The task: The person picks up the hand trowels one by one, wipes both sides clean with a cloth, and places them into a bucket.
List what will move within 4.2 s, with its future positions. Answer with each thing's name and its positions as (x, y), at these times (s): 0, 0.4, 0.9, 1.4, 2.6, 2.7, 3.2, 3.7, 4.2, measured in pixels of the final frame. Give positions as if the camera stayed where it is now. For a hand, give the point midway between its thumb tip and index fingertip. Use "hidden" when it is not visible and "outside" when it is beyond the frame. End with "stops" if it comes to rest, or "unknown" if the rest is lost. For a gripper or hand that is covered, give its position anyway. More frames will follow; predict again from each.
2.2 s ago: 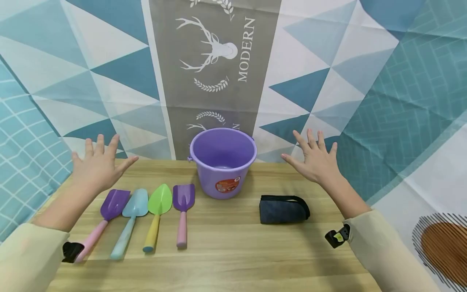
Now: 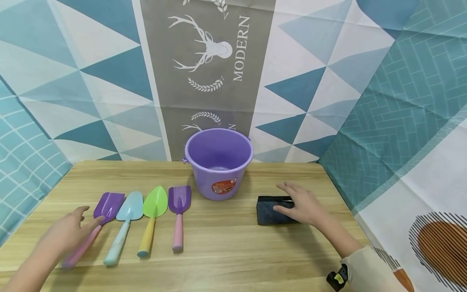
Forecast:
purple trowel with pink handle: (101, 221) (99, 224) (98, 224) (99, 224) (99, 222) (99, 222) (96, 220) (100, 219) (113, 217)
dark gray folded cloth: (278, 211) (278, 211) (278, 211) (278, 209) (278, 204) (278, 204) (278, 204) (284, 199) (284, 197)
left hand: (86, 212) (90, 220) (87, 229) (89, 232) (85, 230) (85, 231) (80, 229) (83, 229) (96, 229)
right hand: (273, 197) (268, 208) (265, 213) (263, 215) (262, 207) (262, 207) (264, 203) (270, 200) (271, 197)

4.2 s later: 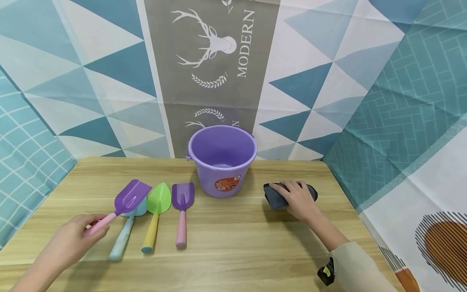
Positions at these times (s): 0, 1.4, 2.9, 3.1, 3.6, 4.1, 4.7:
purple trowel with pink handle: (117, 213) (155, 219) (192, 218) (197, 218) (205, 218) stops
dark gray folded cloth: (288, 195) (280, 197) (254, 202) (250, 203) (239, 205) (240, 208) (255, 202)
left hand: (101, 225) (139, 231) (177, 225) (182, 226) (191, 225) stops
right hand: (274, 195) (266, 196) (236, 206) (231, 208) (220, 209) (215, 208) (232, 203)

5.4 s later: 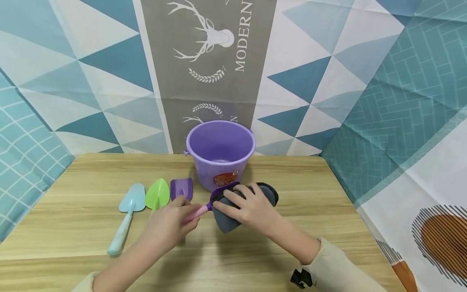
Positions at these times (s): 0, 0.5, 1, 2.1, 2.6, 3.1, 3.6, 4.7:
purple trowel with pink handle: (208, 207) (206, 205) (200, 204) (206, 205) (200, 207) (198, 204) (210, 199) (208, 196)
dark gray folded cloth: (242, 207) (250, 203) (262, 196) (250, 209) (263, 200) (256, 189) (247, 181) (248, 185)
left hand: (195, 215) (194, 214) (187, 214) (194, 213) (187, 215) (185, 214) (198, 211) (197, 209)
right hand: (217, 204) (226, 200) (239, 193) (226, 208) (240, 198) (248, 187) (239, 177) (241, 179)

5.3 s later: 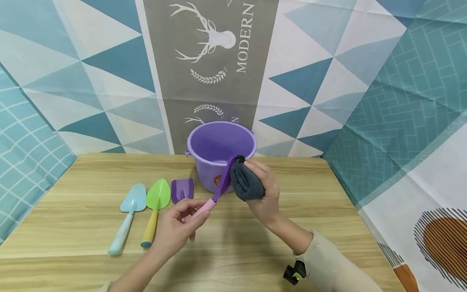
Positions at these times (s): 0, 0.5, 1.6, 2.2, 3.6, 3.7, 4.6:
purple trowel with pink handle: (215, 200) (210, 195) (217, 201) (211, 197) (203, 196) (203, 196) (207, 195)
dark gray folded cloth: (247, 180) (230, 201) (247, 184) (236, 204) (235, 193) (242, 184) (233, 194)
left hand: (203, 211) (198, 209) (203, 214) (198, 210) (192, 209) stops
right hand: (238, 174) (221, 195) (240, 176) (227, 197) (227, 184) (234, 176) (224, 188)

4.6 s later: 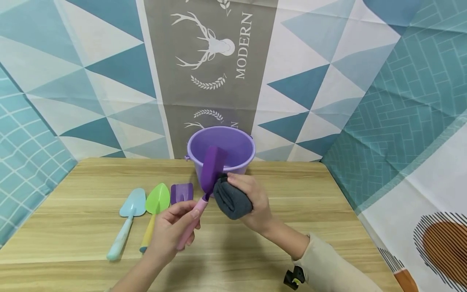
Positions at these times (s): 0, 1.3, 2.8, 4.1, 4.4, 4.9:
purple trowel with pink handle: (206, 198) (196, 180) (199, 156) stops
dark gray folded cloth: (232, 197) (239, 210) (240, 212) stops
left hand: (193, 211) (178, 196) (176, 166) (183, 143) (186, 137) (187, 132)
right hand: (223, 191) (227, 204) (225, 209) (226, 211) stops

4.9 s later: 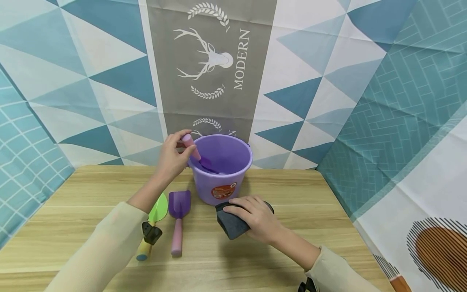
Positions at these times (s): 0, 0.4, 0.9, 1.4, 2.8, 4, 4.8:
left hand: (187, 138) (186, 140) (187, 140) (190, 145) (190, 149) (178, 152) (160, 167)

